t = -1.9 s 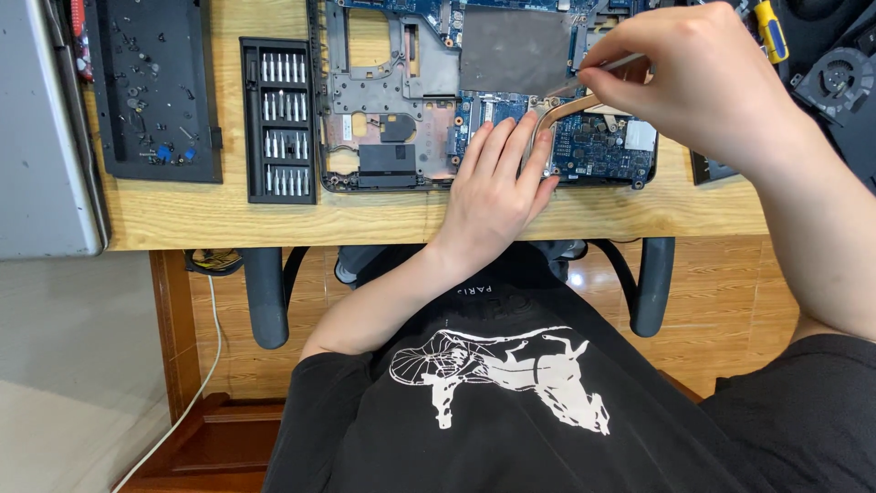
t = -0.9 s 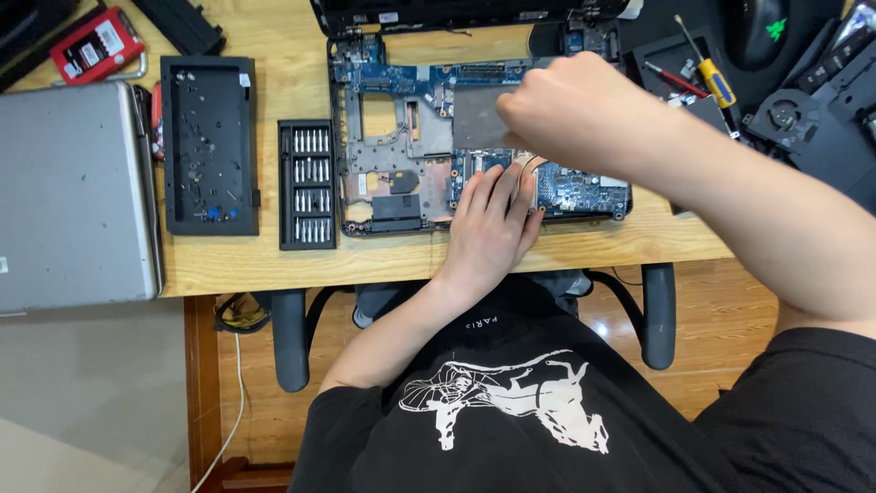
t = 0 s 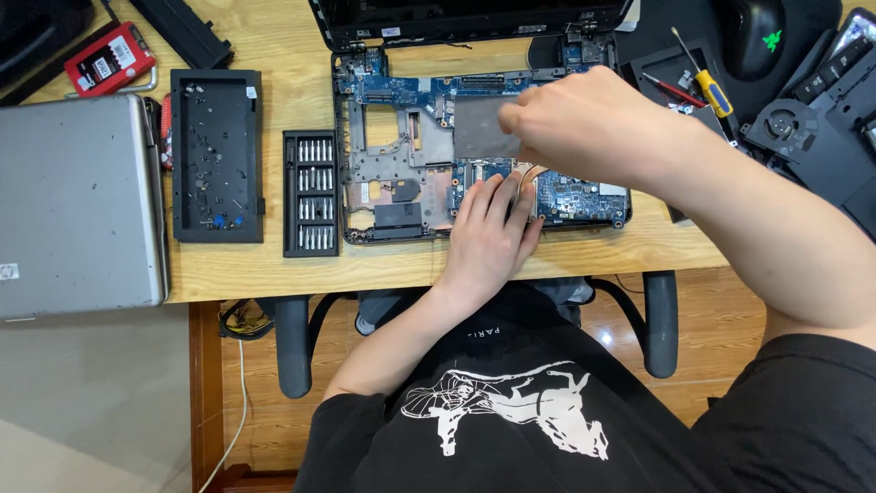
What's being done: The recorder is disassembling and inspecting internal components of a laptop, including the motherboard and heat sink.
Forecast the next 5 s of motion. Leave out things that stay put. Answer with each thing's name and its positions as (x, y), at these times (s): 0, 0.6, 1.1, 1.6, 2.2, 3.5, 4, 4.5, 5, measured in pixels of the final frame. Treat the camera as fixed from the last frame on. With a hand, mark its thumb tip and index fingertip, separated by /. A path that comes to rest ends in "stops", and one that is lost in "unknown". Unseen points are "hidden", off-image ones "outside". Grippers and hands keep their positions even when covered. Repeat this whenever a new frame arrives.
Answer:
slim gray precision screwdriver: hidden (568, 130) (557, 133) (554, 129) (533, 135) hidden (521, 146) (558, 193) (545, 199)
right hand: (528, 145)/(542, 125) (568, 148)/(571, 124) (560, 148)/(568, 130) (555, 147)/(575, 120) (535, 149)/(543, 129) (524, 145)/(540, 126) (544, 140)/(537, 124) (568, 212)/(562, 183) (577, 211)/(560, 193)

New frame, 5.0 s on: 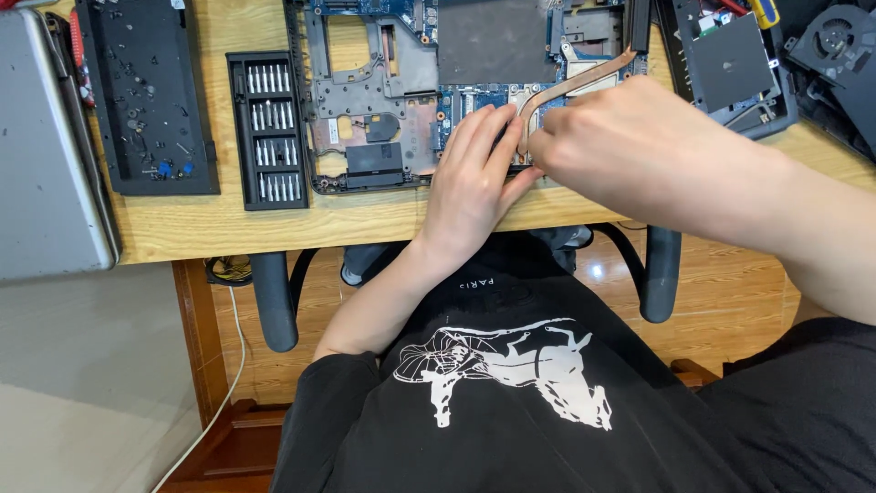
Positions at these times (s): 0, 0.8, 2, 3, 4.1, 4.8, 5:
slim gray precision screwdriver: (545, 142) (518, 155) hidden hidden hidden hidden (515, 161)
left hand: (533, 175)/(515, 120) (526, 175)/(513, 124) (517, 172)/(515, 123) (527, 170)/(514, 126) (524, 167)/(513, 116) (527, 168)/(507, 95) (526, 167)/(504, 94)
right hand: (583, 156)/(563, 134) (553, 159)/(546, 131) (585, 174)/(559, 151) (567, 144)/(549, 122) (554, 151)/(556, 129) (556, 151)/(546, 123) (553, 152)/(545, 128)

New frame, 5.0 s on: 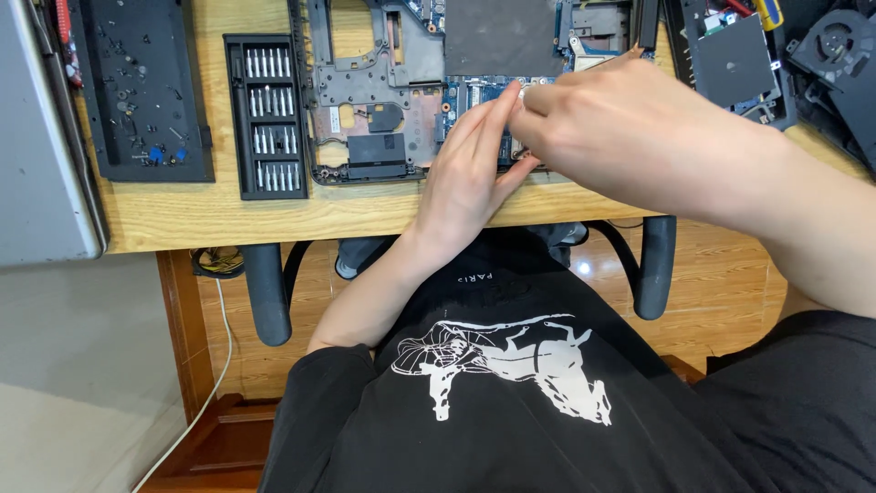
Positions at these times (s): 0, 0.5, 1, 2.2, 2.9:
slim gray precision screwdriver: (523, 153) (521, 152) (598, 45) (585, 54) (564, 47)
left hand: (532, 160)/(513, 84) (529, 163)/(516, 92) (531, 164)/(535, 121) stops
right hand: (562, 145)/(555, 120) (557, 145)/(561, 122) (584, 61)/(598, 37) (576, 64)/(596, 42) (561, 67)/(610, 42)

